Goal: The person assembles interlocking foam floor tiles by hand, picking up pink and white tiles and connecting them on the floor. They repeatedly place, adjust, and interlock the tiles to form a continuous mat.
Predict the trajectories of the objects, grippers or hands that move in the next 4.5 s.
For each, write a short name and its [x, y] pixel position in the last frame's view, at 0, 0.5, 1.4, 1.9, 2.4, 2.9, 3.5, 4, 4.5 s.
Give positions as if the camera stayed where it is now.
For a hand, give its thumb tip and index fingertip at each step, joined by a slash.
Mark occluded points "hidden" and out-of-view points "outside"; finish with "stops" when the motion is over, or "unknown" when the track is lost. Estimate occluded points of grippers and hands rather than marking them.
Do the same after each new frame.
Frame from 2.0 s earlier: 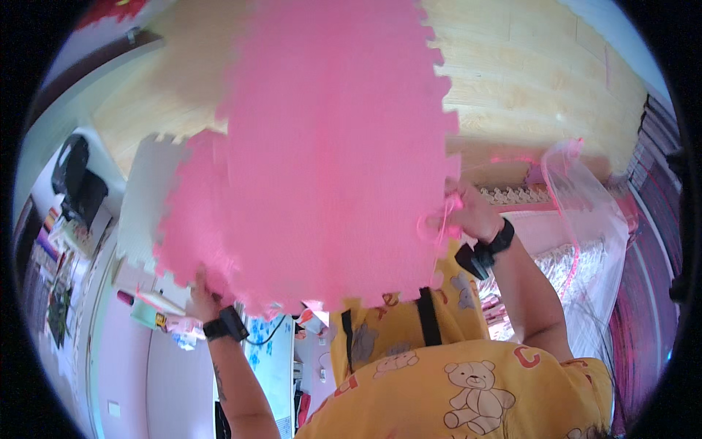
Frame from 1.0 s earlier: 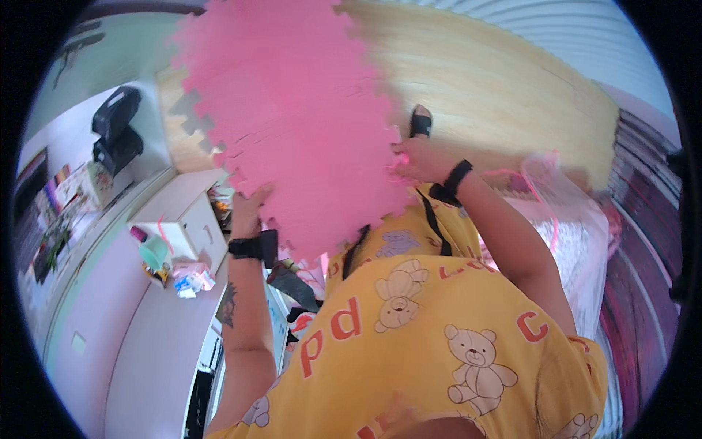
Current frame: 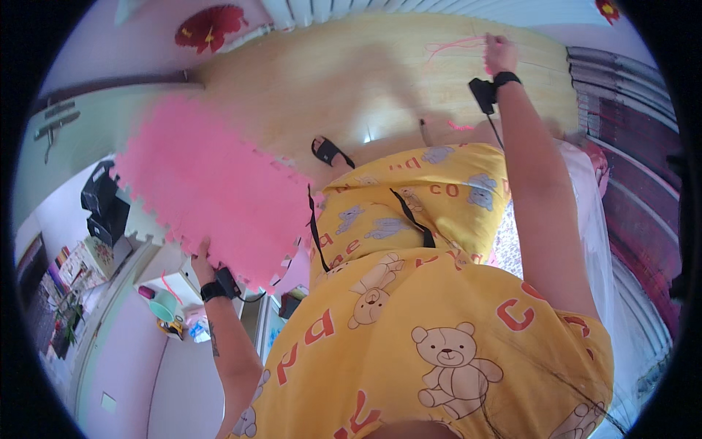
stack of pink and white foam tiles: [214, 189] [225, 182] [369, 51] [455, 77] [471, 70] [426, 145] [320, 244] [212, 270] [152, 259]
thin pink string: [458, 45] [565, 152] [609, 219] [620, 243] hidden hidden hidden hidden hidden
left hand: [204, 240]/[201, 238] [207, 227]/[216, 221] [354, 49]/[343, 67] [462, 39]/[442, 52] [478, 55]/[458, 67] [436, 176]/[423, 179] [361, 273]/[355, 286] [253, 280]/[264, 293] [179, 260]/[191, 276]
right hand: [486, 34]/[487, 42] [578, 142]/[572, 144] unknown

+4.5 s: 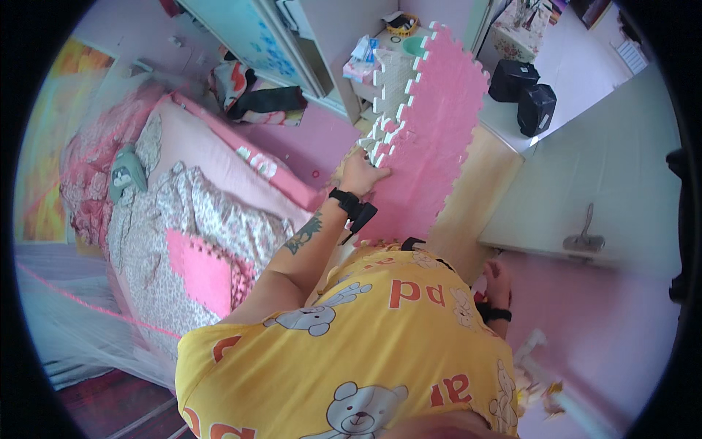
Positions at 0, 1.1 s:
stack of pink and white foam tiles: [426, 137] [484, 111]
left hand: [392, 168]/[373, 152] [459, 115]/[456, 102]
right hand: [486, 265]/[488, 263] [502, 203]/[504, 204]

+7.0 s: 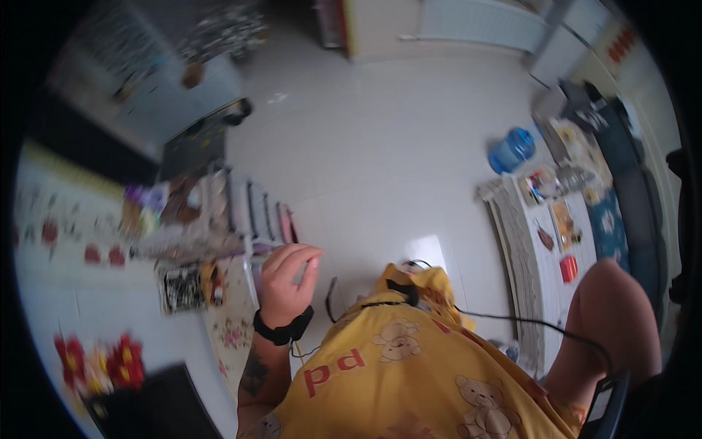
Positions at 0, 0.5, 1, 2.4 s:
left hand: [312, 259]/[314, 254] [298, 124]/[301, 115] [283, 58]/[291, 54] [328, 75]/[331, 77]

